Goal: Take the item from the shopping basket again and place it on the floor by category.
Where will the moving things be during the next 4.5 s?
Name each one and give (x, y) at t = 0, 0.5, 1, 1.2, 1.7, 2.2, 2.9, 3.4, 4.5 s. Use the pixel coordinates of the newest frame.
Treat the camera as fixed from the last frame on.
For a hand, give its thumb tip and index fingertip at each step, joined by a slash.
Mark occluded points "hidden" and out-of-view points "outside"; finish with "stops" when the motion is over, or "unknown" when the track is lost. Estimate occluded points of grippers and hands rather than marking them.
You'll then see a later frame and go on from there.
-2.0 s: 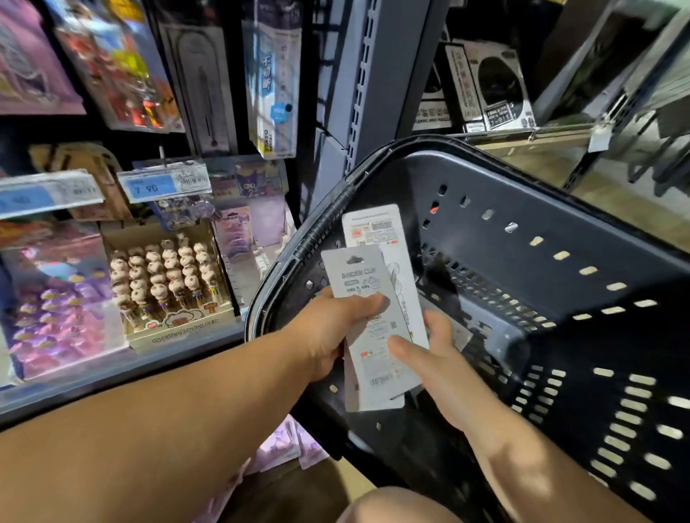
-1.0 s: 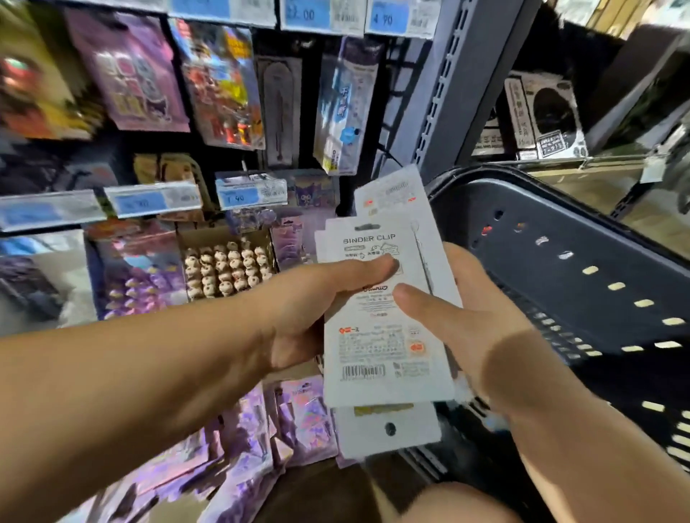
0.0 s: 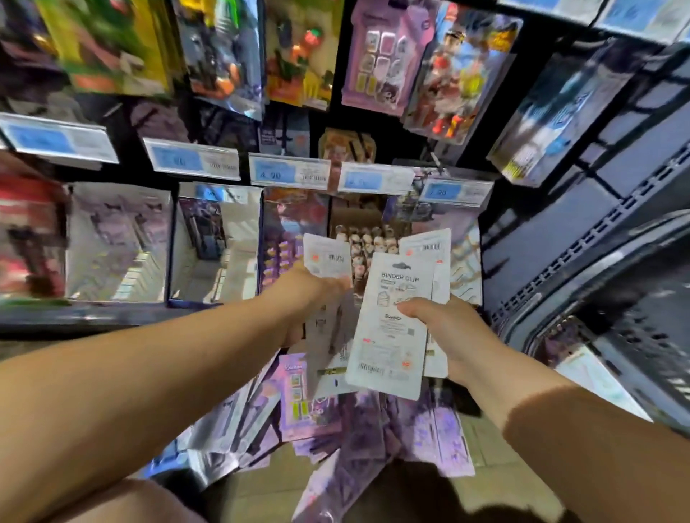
purple binder clip pack: (390, 326) (372, 334) (356, 348) (348, 340) (295, 334) (253, 330) (110, 378) (118, 401) (357, 375)
blue fountain pen pack: (433, 286) (425, 292) (407, 294) (400, 302) (335, 316) (289, 315) (200, 379) (155, 385) (155, 385)
blue mechanical pencil pack: (327, 318) (334, 351) (340, 418) (333, 415) (270, 409) (228, 403) (114, 396) (55, 392) (265, 386)
left hand: (348, 278)/(353, 274) (367, 284)/(355, 281) (398, 276)/(402, 303) (388, 302)/(390, 313) (301, 298)/(311, 295) (265, 290)/(284, 284) (116, 353)/(119, 354) (125, 369)/(126, 375) (279, 368)/(288, 355)
right hand: (396, 307)/(393, 296) (386, 311)/(386, 285) (364, 304)/(376, 280) (382, 306)/(382, 286) (336, 273)/(321, 286) (272, 308)/(289, 296) (214, 381)/(212, 373) (204, 399)/(215, 383) (359, 390)/(372, 374)

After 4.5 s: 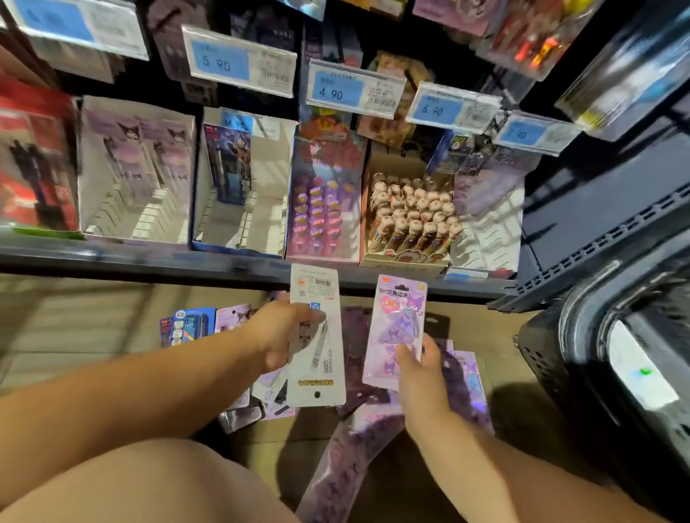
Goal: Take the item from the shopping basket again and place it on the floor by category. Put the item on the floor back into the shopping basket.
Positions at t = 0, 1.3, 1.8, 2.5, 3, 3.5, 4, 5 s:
black shopping basket: (620, 372) (620, 372) (620, 372) (620, 372) (620, 372) (620, 372) outside outside
blue mechanical pencil pack: (316, 336) (330, 279) (333, 293) (278, 325) (203, 355) (251, 357) stops
left hand: (318, 320)/(328, 307) (300, 247)/(327, 272) (313, 307)/(315, 269) (271, 337)/(272, 332) (203, 364)/(187, 358) (426, 278)/(414, 259) (624, 323)/(599, 268) (624, 312)/(610, 265)
right hand: (398, 348)/(410, 333) (359, 264)/(349, 280) (351, 295)/(366, 280) (297, 328)/(303, 314) (280, 326)/(272, 319) (465, 195)/(463, 202) outside/(678, 354) (586, 368)/(608, 354)

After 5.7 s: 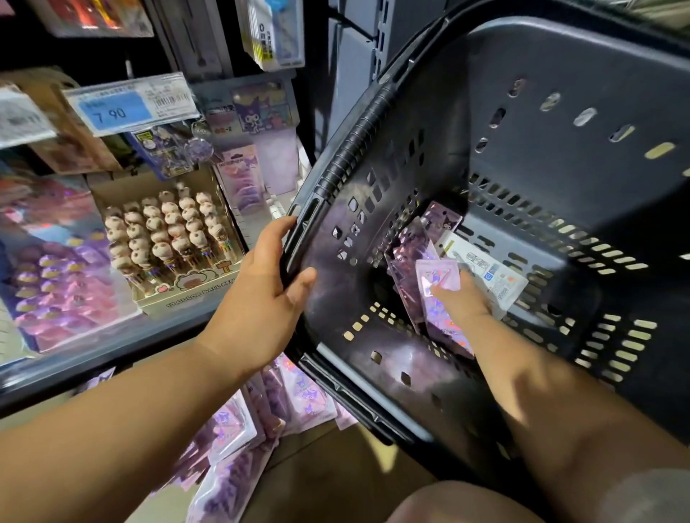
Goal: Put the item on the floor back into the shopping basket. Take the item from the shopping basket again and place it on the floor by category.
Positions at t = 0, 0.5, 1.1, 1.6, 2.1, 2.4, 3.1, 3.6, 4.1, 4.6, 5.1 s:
black shopping basket: (501, 243) (501, 244) (505, 233) (567, 234) (352, 266) stops
purple binder clip pack: (442, 302) (444, 296) (453, 289) (463, 247) (175, 277) (187, 355) (261, 400) (272, 406) (272, 396) (271, 404) (271, 404)
purple binder clip pack: (437, 224) (437, 224) (445, 219) (431, 125) (125, 151) (143, 254) (230, 349) (274, 335) stops
lilac pen pack: hidden hidden hidden hidden hidden hidden (188, 479) (190, 432) (202, 472) outside (168, 493)
left hand: (314, 267)/(299, 216) (316, 265)/(303, 212) (313, 265)/(301, 217) (310, 242)/(307, 201) (112, 219)/(167, 208) (141, 320)/(161, 303) (213, 389)/(206, 374) (193, 395)/(188, 370) (199, 409)/(208, 385) (198, 481)/(225, 443) (213, 449)/(200, 454)
right hand: (431, 288)/(445, 276) (430, 268)/(452, 259) (446, 252)/(454, 254) (451, 213)/(435, 215) (119, 215)/(184, 196) (145, 308)/(197, 306) (243, 362)/(255, 387) (269, 386)/(279, 387) (261, 397)/(273, 387) (257, 456)/(264, 431) (225, 397)/(236, 390)

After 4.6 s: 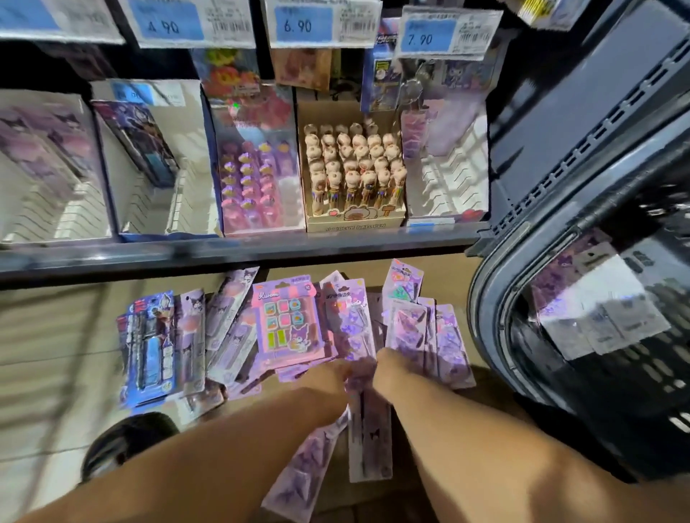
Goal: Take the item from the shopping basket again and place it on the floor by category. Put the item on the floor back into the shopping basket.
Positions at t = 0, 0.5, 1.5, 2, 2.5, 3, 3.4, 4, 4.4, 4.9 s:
black shopping basket: (598, 302) (598, 302) (598, 302) (598, 302) outside outside outside outside outside outside
lilac pen pack: (370, 426) (361, 382) (200, 335) (216, 324) hidden hidden hidden hidden hidden hidden
white-backed pen packs: (620, 302) (620, 302) (620, 302) (620, 302) (620, 302) (620, 302) (620, 302) (620, 302) (620, 302) (629, 282)
left hand: (341, 383)/(359, 362) (365, 363)/(347, 362) (204, 323)/(186, 323) (441, 240)/(424, 270) (540, 251)/(489, 241) (578, 236)/(523, 226) (603, 235)/(531, 221) (634, 223)/(582, 186) (625, 225)/(578, 195) (617, 229)/(574, 195)
right hand: (377, 383)/(379, 365) (382, 324)/(385, 322) (222, 305)/(223, 300) (418, 153)/(412, 161) (673, 300)/(656, 298) (633, 316)/(636, 312) (577, 284)/(587, 279) (558, 305)/(586, 285) (564, 304)/(571, 285) (579, 316)/(625, 302)

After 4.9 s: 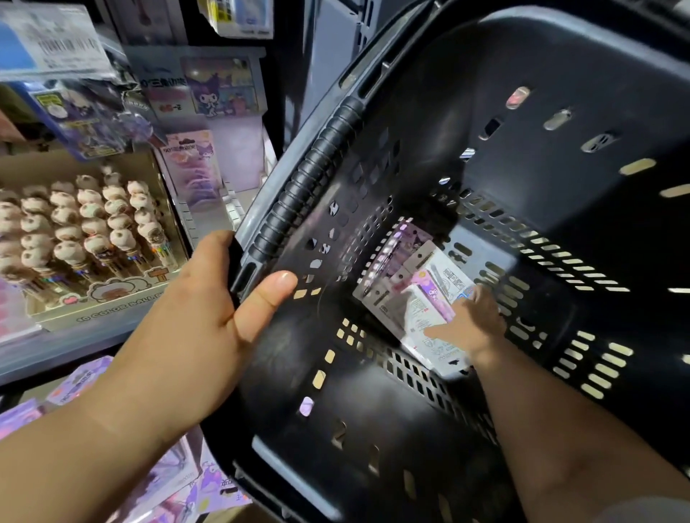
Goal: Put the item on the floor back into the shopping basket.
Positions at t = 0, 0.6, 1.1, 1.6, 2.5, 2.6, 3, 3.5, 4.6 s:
black shopping basket: (469, 270) (457, 282) (451, 281) (446, 280) (467, 283) (471, 285) (464, 307) (472, 328) (663, 409)
purple binder clip pack: (426, 340) (425, 358) (429, 358) (428, 357) (424, 369) (428, 382) (426, 388) (416, 383) (461, 357)
white-backed pen packs: (451, 283) (439, 305) (413, 314) (406, 319) (416, 304) (410, 330) (408, 347) (389, 357) (424, 218)
left hand: (285, 281)/(263, 234) (289, 279)/(263, 234) (287, 279)/(265, 227) (285, 282)/(259, 234) (278, 295)/(251, 244) (276, 297)/(248, 254) (265, 313)/(235, 269) (258, 315)/(230, 277) (276, 282)/(225, 305)
right hand: (422, 328)/(461, 299) (401, 345)/(419, 319) (398, 343)/(419, 296) (399, 347)/(412, 305) (415, 324)/(425, 308) (409, 344)/(421, 319) (413, 355)/(421, 317) (410, 387)/(410, 333) (439, 353)/(402, 305)

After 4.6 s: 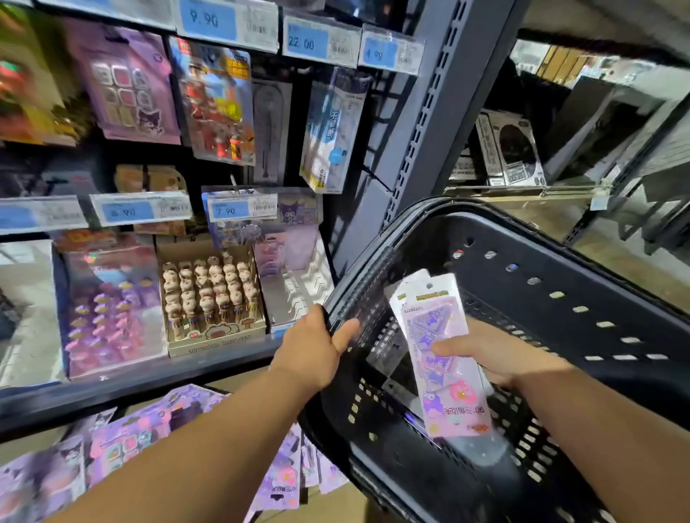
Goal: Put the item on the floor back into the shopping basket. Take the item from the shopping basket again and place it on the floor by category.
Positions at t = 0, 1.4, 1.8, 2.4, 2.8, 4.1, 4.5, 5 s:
black shopping basket: (507, 361) (487, 353) (158, 446) stops
purple binder clip pack: (444, 367) (404, 281) (386, 297) (198, 301) (84, 380) (253, 456) (239, 486) (239, 486)
white-backed pen packs: (423, 289) (424, 206) (399, 214) (228, 209) (75, 324) (71, 511) (81, 507) (68, 516)
left hand: (354, 318)/(324, 330) (343, 310)/(321, 322) (331, 295)/(324, 306) (204, 271)/(232, 303) (112, 357)/(99, 366) (86, 500)/(92, 487) (96, 495)/(106, 481) (89, 511)/(104, 487)
right hand: (432, 357)/(413, 338) (403, 264)/(395, 239) (387, 280)/(379, 258) (220, 272)/(224, 260) (137, 340)/(140, 333) (235, 393)/(249, 382) (198, 393)/(200, 396) (156, 415)/(148, 429)

